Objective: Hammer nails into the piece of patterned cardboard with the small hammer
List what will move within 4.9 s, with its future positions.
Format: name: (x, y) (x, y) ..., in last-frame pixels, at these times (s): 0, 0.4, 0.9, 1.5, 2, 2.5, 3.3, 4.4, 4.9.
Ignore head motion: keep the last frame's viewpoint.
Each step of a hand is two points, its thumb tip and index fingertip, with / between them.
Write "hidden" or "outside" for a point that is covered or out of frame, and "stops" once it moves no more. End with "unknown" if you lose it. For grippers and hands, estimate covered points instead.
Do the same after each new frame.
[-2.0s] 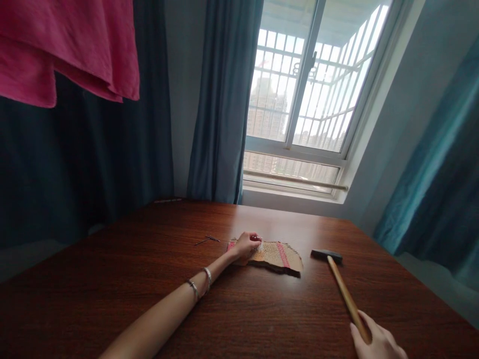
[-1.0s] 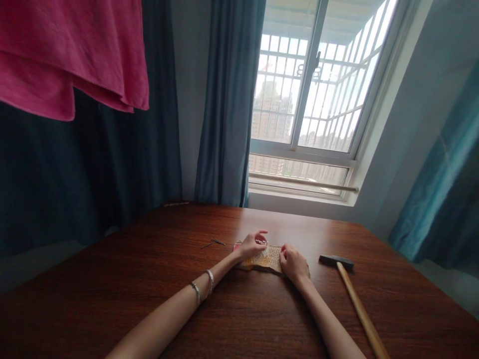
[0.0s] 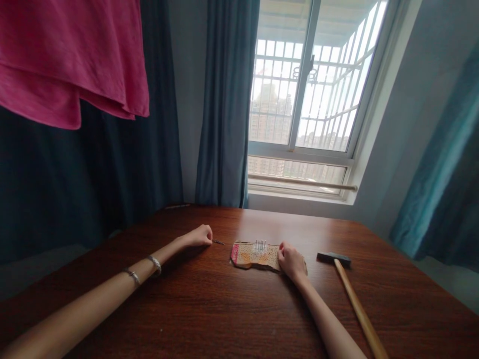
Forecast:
small hammer with wooden handle: (352, 296) (352, 296) (352, 296) (352, 296) (352, 296) (352, 296) (352, 296) (352, 296) (331, 283)
thin metal nail: (215, 244) (224, 244) (251, 248) (268, 238) (270, 241) (268, 245) (265, 246) hidden hidden
left hand: (210, 243)/(210, 245) (221, 239)/(220, 242) (249, 253)/(245, 256) (255, 232)/(255, 234) (258, 232)/(260, 231) (256, 236)/(261, 233) (268, 247)/(269, 240) (266, 243)/(267, 243) (265, 244)/(267, 243)
right hand: (283, 250)/(281, 251) (282, 249)/(281, 249) (259, 255)/(252, 252) (271, 243)/(268, 243) (271, 243)/(269, 245) (269, 245)/(267, 245) (268, 246)/(266, 248) (348, 283)/(355, 279) unknown

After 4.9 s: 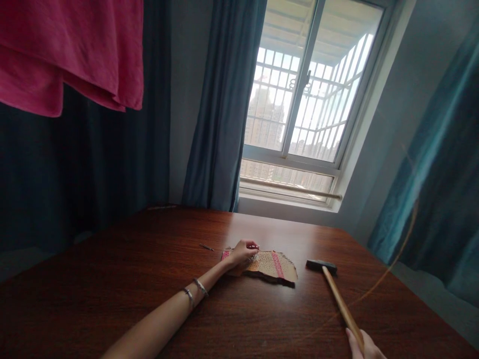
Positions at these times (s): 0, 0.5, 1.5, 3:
small hammer with wooden handle: (323, 292) (304, 279) (281, 275) (279, 272)

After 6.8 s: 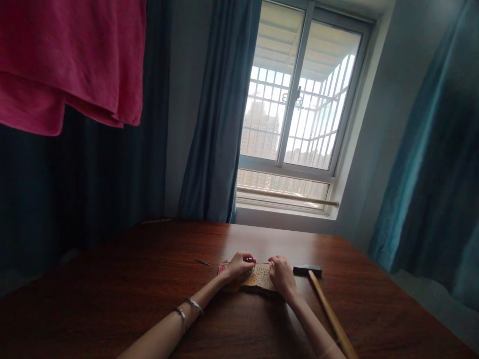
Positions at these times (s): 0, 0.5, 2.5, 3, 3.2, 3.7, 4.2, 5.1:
thin metal nail: (204, 263) (204, 263) (206, 264) (217, 255) (222, 251) (233, 241) (262, 258) (260, 264)
left hand: (256, 265)/(257, 264) (257, 258)/(257, 253) (215, 265)/(206, 261) (205, 268)/(200, 261) (207, 263)/(199, 257) (234, 244)/(231, 248) (263, 265)/(260, 268) (251, 253)/(250, 254)
right hand: (274, 264)/(269, 262) (272, 271)/(266, 271) (272, 272)/(266, 272) (271, 271)/(267, 272) (271, 272)/(266, 272) (271, 266)/(263, 262) (263, 260)/(258, 259) (261, 260)/(259, 259)

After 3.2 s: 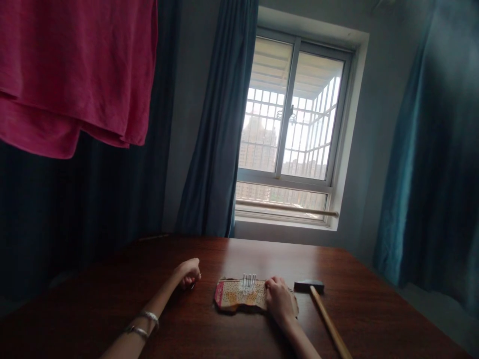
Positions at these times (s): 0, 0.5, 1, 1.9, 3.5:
thin metal nail: (220, 267) (232, 255) (261, 273) (260, 280) (257, 284)
left hand: (205, 281)/(197, 275) (232, 259)/(229, 263) (261, 280)/(260, 284) (250, 268)/(250, 270) (260, 278)/(257, 278)
right hand: (272, 288)/(266, 289) (270, 281)/(263, 278) (261, 275)/(257, 274) (260, 276)/(258, 275) (260, 283)/(256, 284)

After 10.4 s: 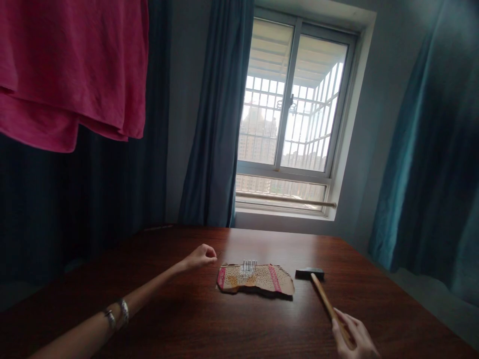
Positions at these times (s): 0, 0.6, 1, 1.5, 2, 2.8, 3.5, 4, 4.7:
small hammer with wooden handle: (326, 301) (328, 307) (328, 307) (328, 307) (328, 307) (328, 307) (328, 307) (327, 306) (309, 284)
thin metal nail: (217, 259) (255, 266) (261, 260) (259, 264) (258, 267) stops
left hand: (216, 260)/(214, 262) (255, 271)/(254, 273) (252, 252)/(252, 252) (242, 244)/(247, 250) (246, 247)/(250, 253) (258, 265)/(258, 263) stops
right hand: (336, 322)/(336, 312) (257, 268)/(254, 269) (262, 257)/(260, 259) (260, 262)/(257, 263) (260, 264)/(256, 265) (259, 267)/(257, 269) (266, 267)/(264, 265) (338, 330)/(342, 331) (323, 313)/(318, 317)

